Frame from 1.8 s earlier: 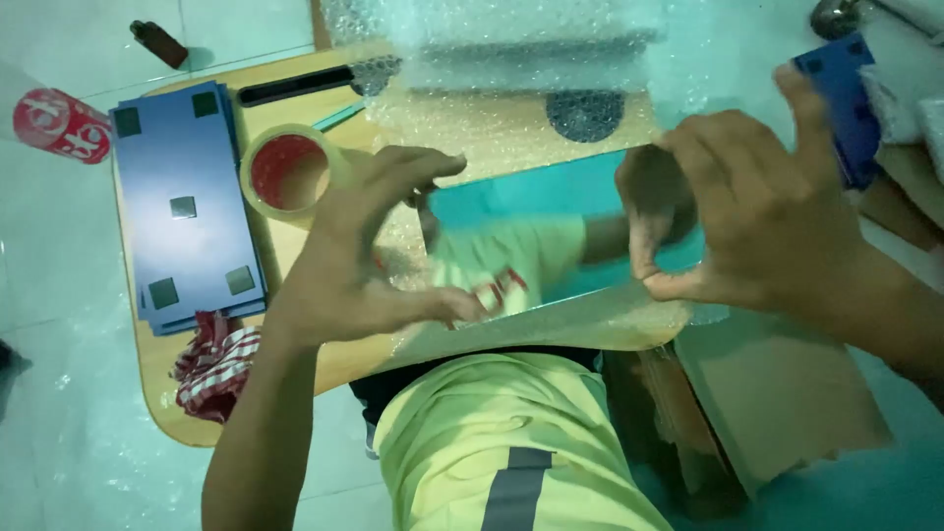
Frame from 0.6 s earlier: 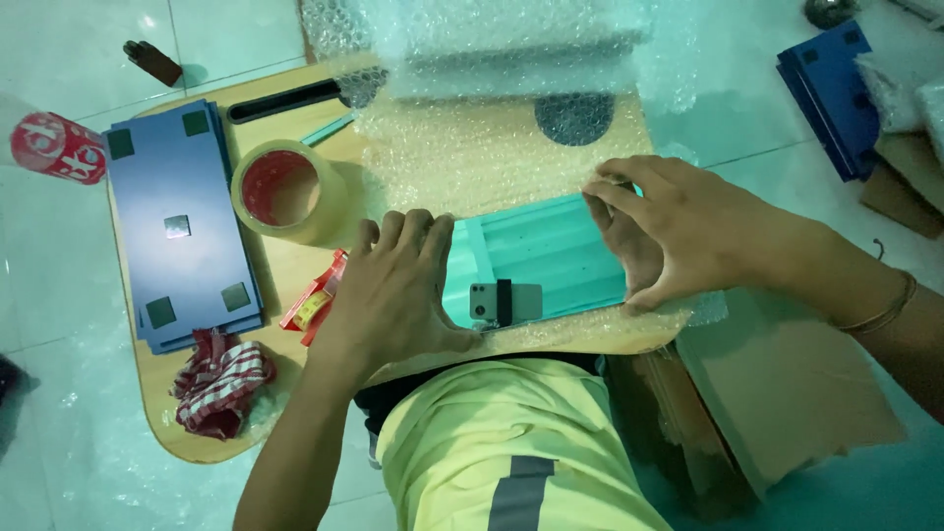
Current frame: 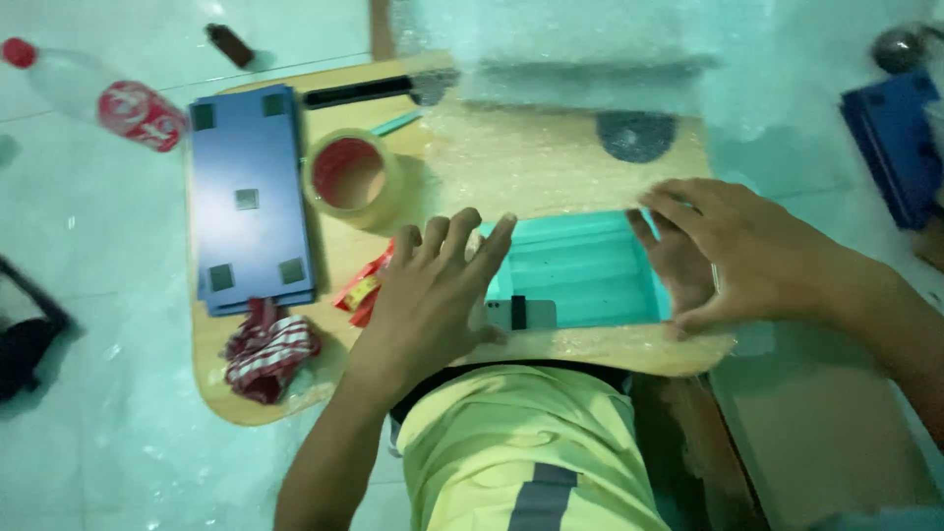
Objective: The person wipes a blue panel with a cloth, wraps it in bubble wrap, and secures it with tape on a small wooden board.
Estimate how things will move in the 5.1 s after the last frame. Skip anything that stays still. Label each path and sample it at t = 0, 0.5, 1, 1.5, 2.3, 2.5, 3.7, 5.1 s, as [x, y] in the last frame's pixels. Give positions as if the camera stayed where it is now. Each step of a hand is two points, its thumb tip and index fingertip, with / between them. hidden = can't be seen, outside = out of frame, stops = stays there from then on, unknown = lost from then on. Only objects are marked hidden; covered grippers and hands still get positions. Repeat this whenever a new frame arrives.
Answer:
red and white checkered cloth: [270, 353] [270, 353] [181, 350] [607, 262] [663, 269] [598, 291] [642, 216] [496, 263]
left hand: [493, 333]/[506, 214] [283, 373]/[239, 316] [191, 362]/[152, 349] [604, 280]/[621, 276] [661, 295]/[686, 278] [596, 315]/[614, 301] [656, 253]/[657, 206] [492, 282]/[518, 270]
right hand: [679, 339]/[650, 198] [702, 353]/[708, 211] [681, 342]/[715, 269] [710, 302]/[730, 248] [679, 298]/[681, 324] [693, 295]/[703, 336] [687, 301]/[699, 323] [696, 308]/[703, 324]

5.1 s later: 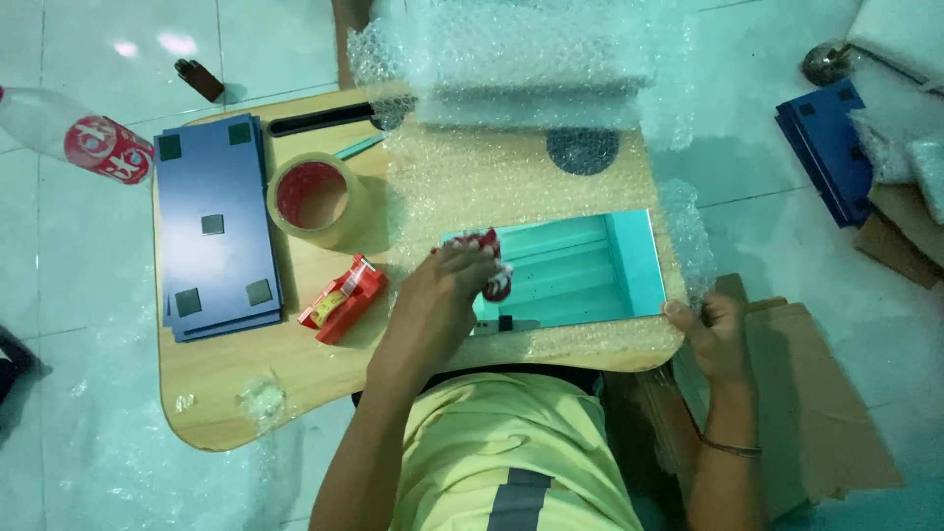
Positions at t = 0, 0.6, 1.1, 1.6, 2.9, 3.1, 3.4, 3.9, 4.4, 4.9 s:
red and white checkered cloth: [478, 263] [579, 236] [636, 262] [518, 303] [487, 251] [574, 246] [649, 220] [620, 285] [508, 290] [545, 251]
left hand: [475, 281]/[500, 269] [580, 266]/[608, 233] [640, 297]/[668, 268] [519, 333]/[544, 305] [493, 290]/[511, 240] [572, 288]/[603, 240] [658, 255]/[680, 217] [630, 320]/[665, 295] [521, 333]/[526, 304] [556, 268]/[583, 255]

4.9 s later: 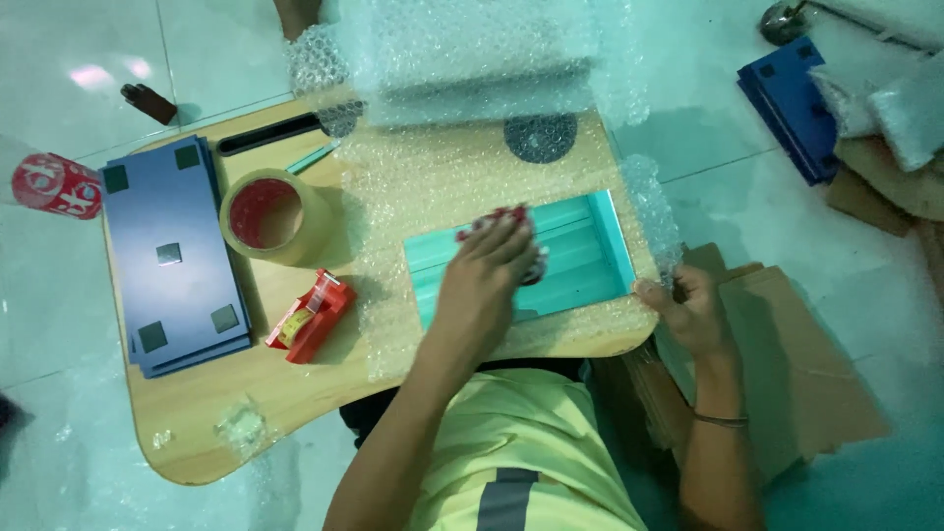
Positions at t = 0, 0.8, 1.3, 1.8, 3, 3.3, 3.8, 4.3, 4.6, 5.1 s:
red and white checkered cloth: [506, 243] [551, 276] [437, 292] [476, 240] [508, 285] [448, 285] [517, 228] [584, 203] [601, 214] [585, 281]
left hand: [519, 260]/[544, 244] [570, 297]/[582, 288] [441, 316]/[460, 302] [481, 264]/[509, 237] [520, 323]/[528, 305] [457, 313]/[471, 301] [515, 250]/[545, 230] [586, 229]/[614, 202] [607, 243]/[634, 214] [590, 305]/[611, 292]
right hand: [641, 282]/[651, 300] [650, 279]/[655, 297] [653, 281]/[651, 288] [654, 278]/[660, 300] [648, 276]/[654, 296] [650, 281]/[657, 301] [652, 280]/[657, 294] [662, 283]/[657, 290] [657, 278]/[654, 286] [663, 292]/[655, 292]

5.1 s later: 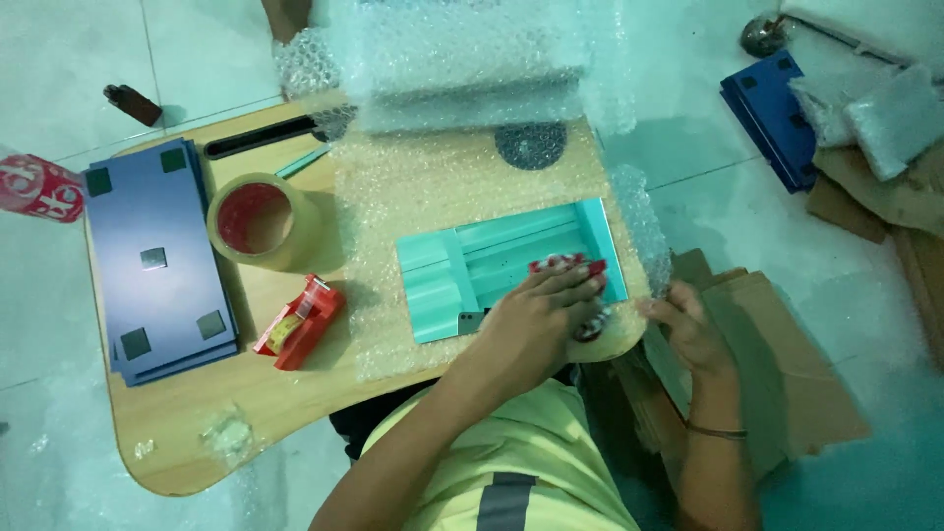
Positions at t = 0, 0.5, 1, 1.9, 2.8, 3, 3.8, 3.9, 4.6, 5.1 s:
red and white checkered cloth: [572, 292] [453, 307] [437, 250] [592, 237] [481, 302] [441, 294] [503, 238] [534, 234] [578, 246] [563, 290]
left hand: [578, 316]/[598, 303] [451, 340]/[471, 319] [438, 274]/[457, 251] [609, 272]/[626, 240] [480, 328]/[508, 306] [441, 320]/[471, 297] [511, 267]/[530, 221] [548, 269]/[559, 224] [603, 277]/[599, 231] [566, 317]/[594, 298]
right hand: [647, 303]/[640, 303] [644, 300]/[646, 303] [636, 287]/[653, 290] [643, 302]/[631, 306] [643, 308]/[633, 308] [640, 310]/[641, 307] [649, 309]/[642, 303] [648, 311]/[639, 304] [652, 305]/[643, 299] [654, 312]/[644, 302]

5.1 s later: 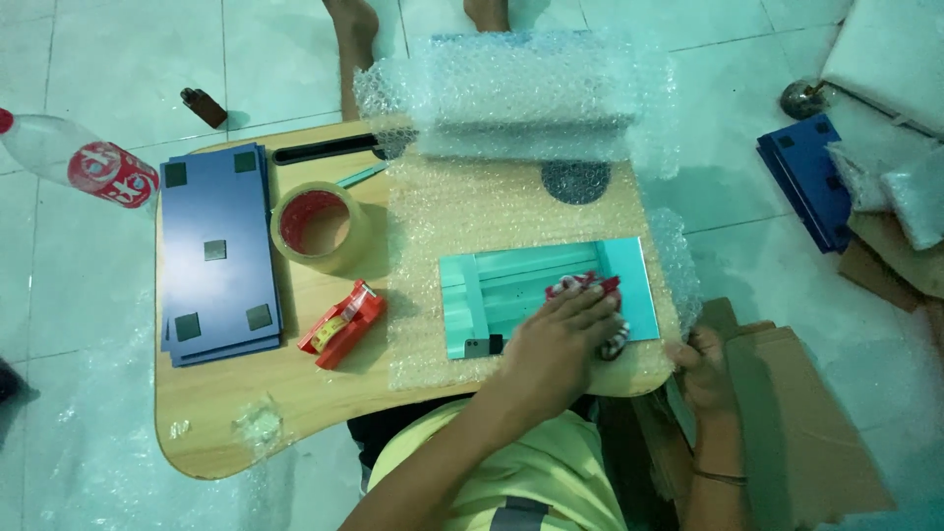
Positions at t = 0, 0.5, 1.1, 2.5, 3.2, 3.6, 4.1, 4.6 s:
red and white checkered cloth: [590, 310] [509, 305] [503, 303] [606, 262] [484, 285] [481, 319] [560, 327] [623, 274]
left hand: [591, 336]/[620, 320] [505, 332]/[539, 308] [500, 328]/[531, 307] [603, 297]/[630, 257] [480, 323]/[509, 290] [480, 357]/[507, 317] [566, 364]/[592, 330] [618, 312]/[653, 276]

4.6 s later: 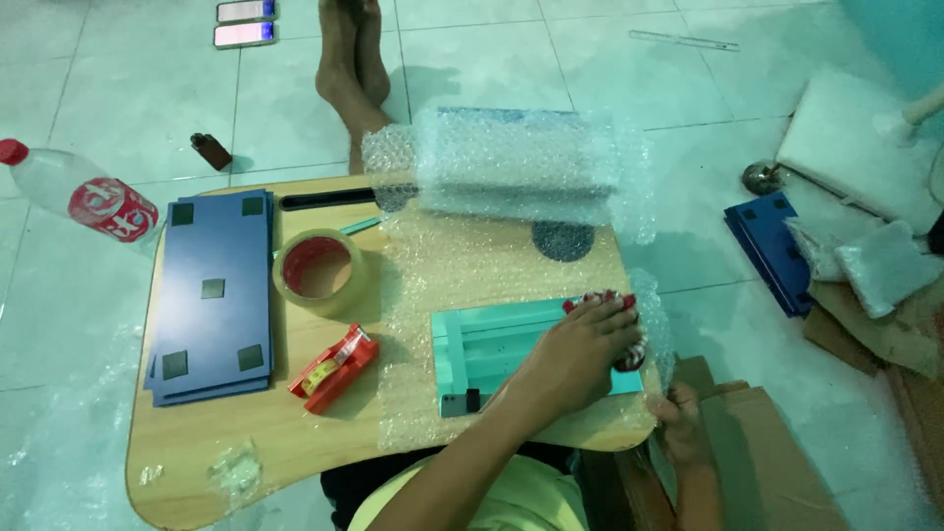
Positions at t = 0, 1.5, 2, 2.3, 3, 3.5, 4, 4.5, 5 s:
red and white checkered cloth: [608, 326] [456, 357] [552, 333] [596, 323] [603, 381] [496, 385] [484, 328] [574, 314] [576, 348]
left hand: [603, 363]/[635, 329] [456, 398]/[479, 354] [564, 365]/[574, 327] [605, 356]/[617, 318] [602, 422]/[629, 393] [482, 420]/[525, 390] [492, 365]/[509, 315] [595, 349]/[597, 300] [571, 388]/[601, 348]

